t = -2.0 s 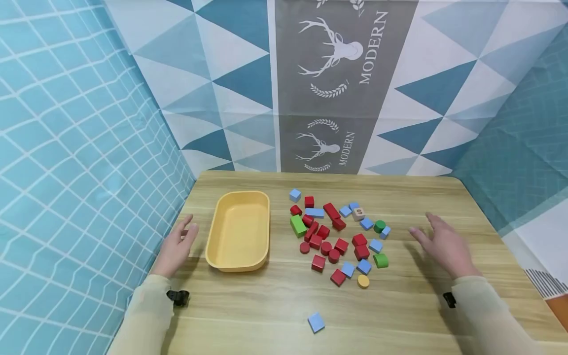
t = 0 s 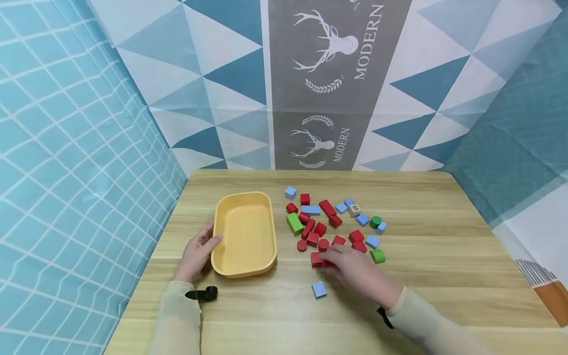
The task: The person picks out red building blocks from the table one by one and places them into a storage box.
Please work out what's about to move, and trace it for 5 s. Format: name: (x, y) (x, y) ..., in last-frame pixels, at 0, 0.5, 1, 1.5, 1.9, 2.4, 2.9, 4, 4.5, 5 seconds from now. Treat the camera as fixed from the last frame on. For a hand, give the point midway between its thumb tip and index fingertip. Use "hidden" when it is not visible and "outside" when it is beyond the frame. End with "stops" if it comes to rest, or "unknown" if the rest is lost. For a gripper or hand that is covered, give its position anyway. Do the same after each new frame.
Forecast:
flat red square block: (328, 263) (259, 250) (261, 252) (262, 252) stops
small red block: (335, 222) (335, 222) (335, 222) (335, 222) (335, 222) (334, 220) (332, 223) (285, 223) hidden hidden
right hand: (315, 269) (249, 253) (251, 255) (251, 254) (269, 232) (329, 221) (324, 228) (273, 226) (244, 254) (245, 256)

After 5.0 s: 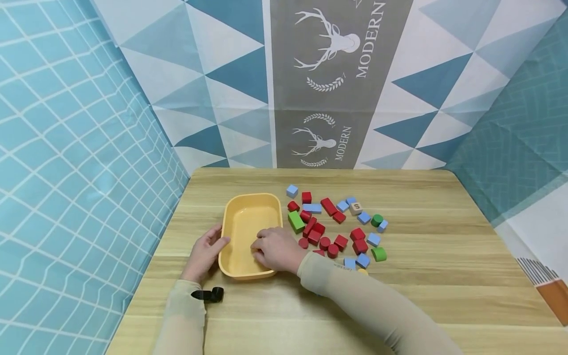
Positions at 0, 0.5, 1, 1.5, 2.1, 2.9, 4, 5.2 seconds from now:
red cylinder block: (293, 206) (293, 206) hidden hidden (287, 214) (264, 231) (266, 235) (270, 237)
right hand: (247, 254) (246, 250) (269, 204) (278, 207) (280, 217) (256, 232) (258, 236) (302, 188)

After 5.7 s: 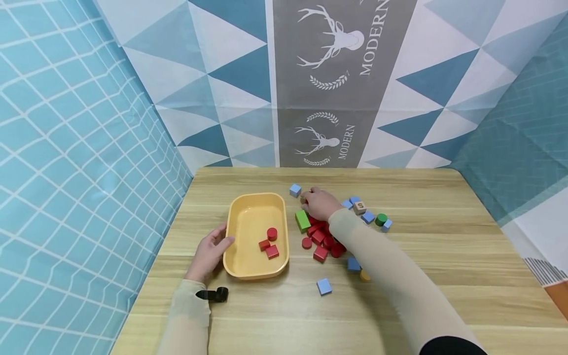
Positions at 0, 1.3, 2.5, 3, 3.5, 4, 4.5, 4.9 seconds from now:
red cube block: (307, 199) hidden (267, 229) stops
long red rectangular block: (333, 205) (333, 205) (333, 205) (332, 205) (326, 201) (266, 221) (256, 255) (255, 255)
right hand: (296, 201) (255, 240) (285, 198) (326, 202) (321, 202) (260, 223) (250, 259) (249, 258)

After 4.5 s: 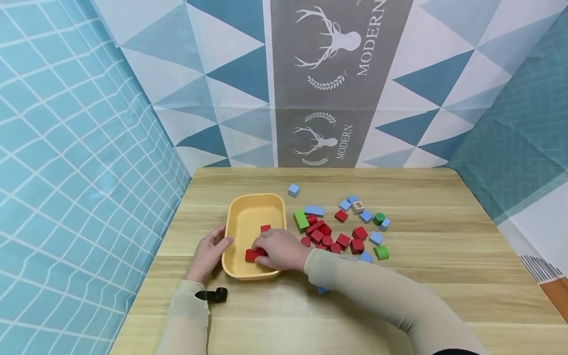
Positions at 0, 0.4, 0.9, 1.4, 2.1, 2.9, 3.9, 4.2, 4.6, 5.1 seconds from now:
small red block: (341, 216) (341, 216) (341, 216) (341, 216) (341, 216) hidden (337, 215) (335, 219) (293, 220) (274, 235)
right hand: (248, 259) (248, 258) (249, 259) (250, 258) (250, 254) (321, 225) (330, 220) (329, 226) (282, 224) (265, 238)

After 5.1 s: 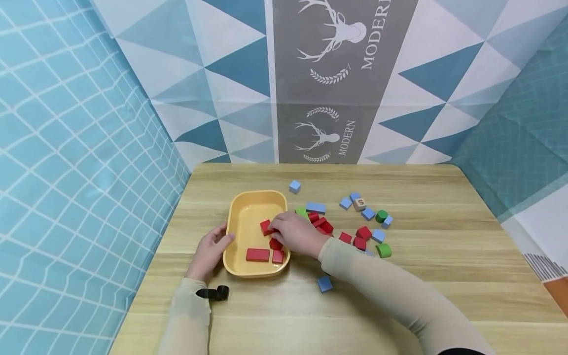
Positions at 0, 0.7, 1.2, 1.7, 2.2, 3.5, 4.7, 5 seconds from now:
small red block: (275, 233) (277, 237) (280, 247) (280, 246) (280, 246) (280, 246) hidden hidden
red cube block: (346, 238) (346, 238) (346, 238) (346, 238) (346, 238) (277, 239) stops
right hand: (266, 236) (265, 238) (265, 238) (312, 211) (333, 242) (265, 238) (259, 248) (260, 246)

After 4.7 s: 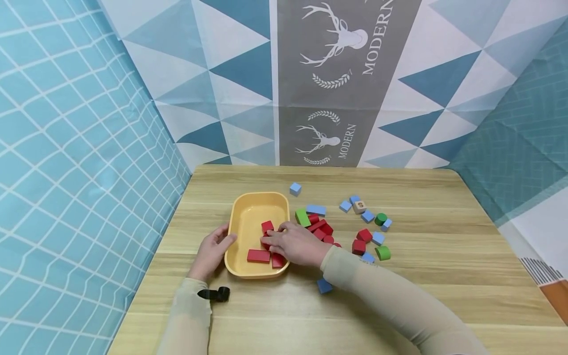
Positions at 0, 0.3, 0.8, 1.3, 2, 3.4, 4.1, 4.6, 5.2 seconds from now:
red cube block: (359, 247) (359, 247) (359, 247) (359, 247) (355, 248) (276, 235) stops
right hand: (260, 249) (261, 247) (340, 216) (366, 238) (344, 250) (264, 237) (269, 235) (347, 218) (355, 240)

